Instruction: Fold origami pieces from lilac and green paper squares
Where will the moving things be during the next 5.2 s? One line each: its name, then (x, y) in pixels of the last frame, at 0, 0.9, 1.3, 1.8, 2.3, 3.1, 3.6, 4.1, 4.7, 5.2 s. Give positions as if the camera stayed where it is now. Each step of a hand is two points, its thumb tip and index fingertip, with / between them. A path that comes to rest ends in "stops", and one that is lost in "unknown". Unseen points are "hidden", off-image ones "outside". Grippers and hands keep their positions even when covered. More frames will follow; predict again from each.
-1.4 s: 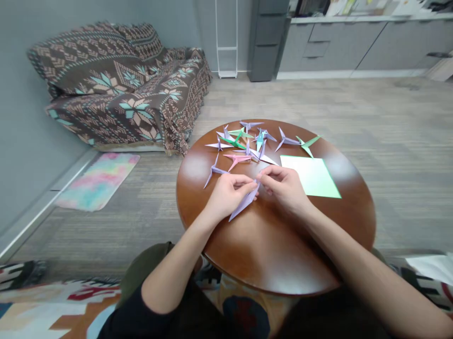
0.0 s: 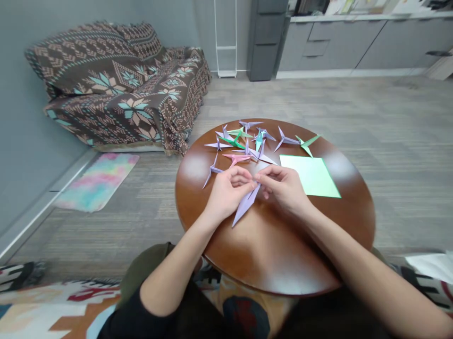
lilac origami piece: (247, 199) (251, 193) (253, 192) (250, 180) (249, 184) (252, 186) (251, 184) stops
left hand: (263, 186)/(252, 181) (260, 180)/(254, 181) (261, 179)/(252, 180) (252, 179)/(248, 172) (247, 183)/(239, 181) (248, 179)/(242, 177) (252, 175)/(245, 178) (234, 161)/(230, 166) (251, 175)/(246, 178) (249, 176)/(245, 173)
right hand: (252, 177)/(257, 181) (254, 176)/(260, 172) (250, 180)/(253, 179) (249, 182)/(250, 180) (250, 184)/(256, 187) (248, 184)/(254, 191) (246, 183)/(250, 190) stops

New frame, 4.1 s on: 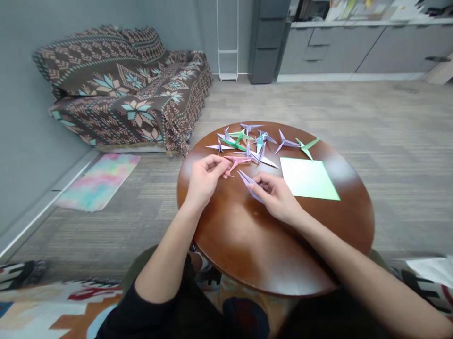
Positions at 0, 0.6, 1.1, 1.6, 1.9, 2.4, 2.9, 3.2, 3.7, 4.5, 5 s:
lilac origami piece: (251, 185) (253, 183) (250, 182) (249, 184) (249, 175) (247, 186) (248, 187) stops
left hand: (236, 163)/(232, 168) (253, 177)/(247, 179) (251, 177)/(247, 175) (243, 169)/(233, 162) (256, 176)/(248, 170) (250, 173)/(247, 176) (253, 181)/(253, 178) (252, 177)/(252, 181) (255, 182)/(253, 182) (255, 194)/(256, 182) (254, 191)/(253, 177)
right hand: (247, 185)/(252, 191) (248, 182)/(250, 189) (249, 183)/(251, 189) (247, 186)/(252, 194) (249, 180)/(251, 187) (251, 181)/(248, 178) (254, 182)/(251, 185) (257, 183)/(253, 187) (255, 188)/(248, 187) (256, 186)/(251, 191) (257, 186)/(254, 191)

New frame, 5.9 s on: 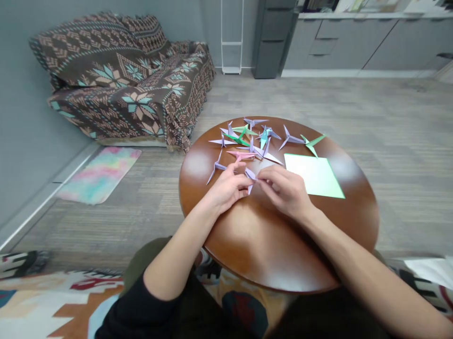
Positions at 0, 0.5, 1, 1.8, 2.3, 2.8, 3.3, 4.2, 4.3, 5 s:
lilac origami piece: (251, 178) (249, 182) (251, 182) (264, 178) (259, 178) (259, 179) (258, 176) (261, 175) stops
left hand: (254, 184)/(250, 165) (251, 190)/(255, 174) (256, 190)/(257, 177) (261, 177)/(262, 175) (258, 174)/(258, 178) (257, 176)/(260, 182) (263, 172)/(257, 174) (262, 177)/(261, 176) (263, 183)/(264, 172) (258, 175)/(257, 173)
right hand: (261, 180)/(258, 183) (256, 185)/(249, 187) (256, 182)/(259, 185) (263, 172)/(262, 178) (263, 175)/(262, 180) (262, 176)/(261, 180) (265, 175)/(258, 176) (266, 178)/(260, 175) stops

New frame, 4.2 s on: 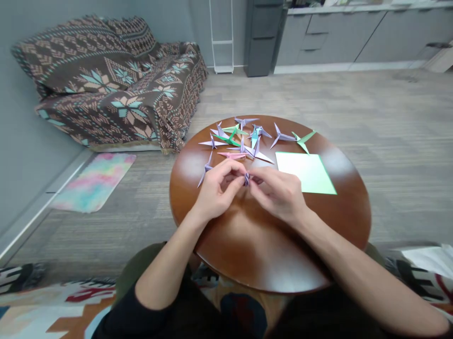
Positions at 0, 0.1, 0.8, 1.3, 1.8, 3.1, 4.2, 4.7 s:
left hand: (248, 180)/(248, 179) (250, 185)/(250, 175) (245, 177)/(243, 176) (243, 175)/(247, 176) (243, 177)/(249, 184) (250, 176)/(245, 169) (248, 178)/(248, 172) (250, 181)/(248, 168)
right hand: (253, 180)/(246, 178) (254, 179)/(247, 176) (256, 180)/(247, 177) (256, 179)/(250, 181) (259, 179)/(258, 183) (248, 175)/(247, 181) (247, 173)/(250, 170) (248, 171)/(251, 172)

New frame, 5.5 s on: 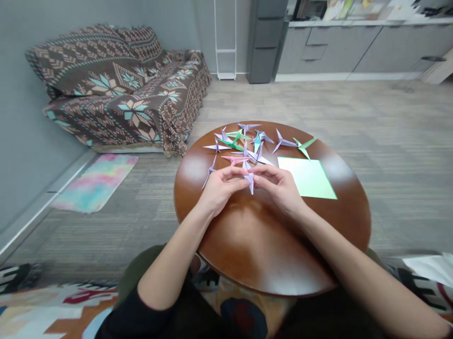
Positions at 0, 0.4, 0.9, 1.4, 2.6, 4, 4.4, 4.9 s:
lilac origami piece: (250, 177) (249, 178) (250, 168) (248, 172) (248, 177) (250, 182) (246, 186) (242, 177)
left hand: (254, 183)/(248, 175) (253, 177)/(248, 179) (252, 180)/(256, 179) (257, 184)/(253, 181) (240, 181)/(241, 187) (258, 190)/(252, 191) (256, 182)/(246, 185) (249, 173)/(238, 176)
right hand: (251, 178)/(249, 175) (248, 179)/(249, 181) (245, 185)/(251, 173) (257, 183)/(250, 180) (252, 181)/(252, 186) (247, 176)/(254, 186) (240, 187)/(250, 194) (243, 184)/(244, 187)

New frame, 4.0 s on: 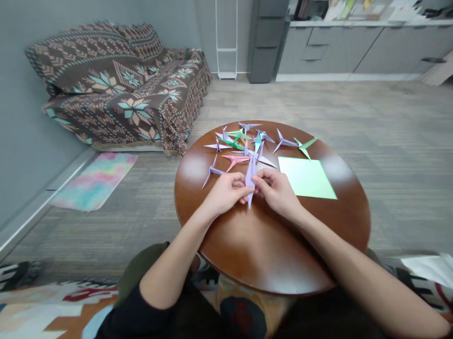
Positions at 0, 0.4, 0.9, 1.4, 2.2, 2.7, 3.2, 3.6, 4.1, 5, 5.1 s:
lilac origami piece: (251, 181) (247, 185) (243, 176) (242, 177) (235, 170) (197, 159) (205, 152) (202, 159) stops
left hand: (259, 189)/(252, 190) (257, 181)/(247, 184) (250, 172)/(239, 175) (256, 180)/(245, 183) (245, 171)/(235, 175) (197, 152)/(194, 153) (205, 149)/(207, 151) (268, 201)/(272, 196) (268, 198)/(270, 195) stops
right hand: (249, 176)/(254, 186) (241, 186)/(251, 193) (244, 183)/(245, 186) (243, 185)/(248, 195) (241, 184)/(247, 195) (232, 199)/(238, 208) (272, 176)/(270, 169) (284, 194)/(285, 189) (285, 193)/(286, 184) (294, 188)/(291, 192) (299, 183)/(294, 184)

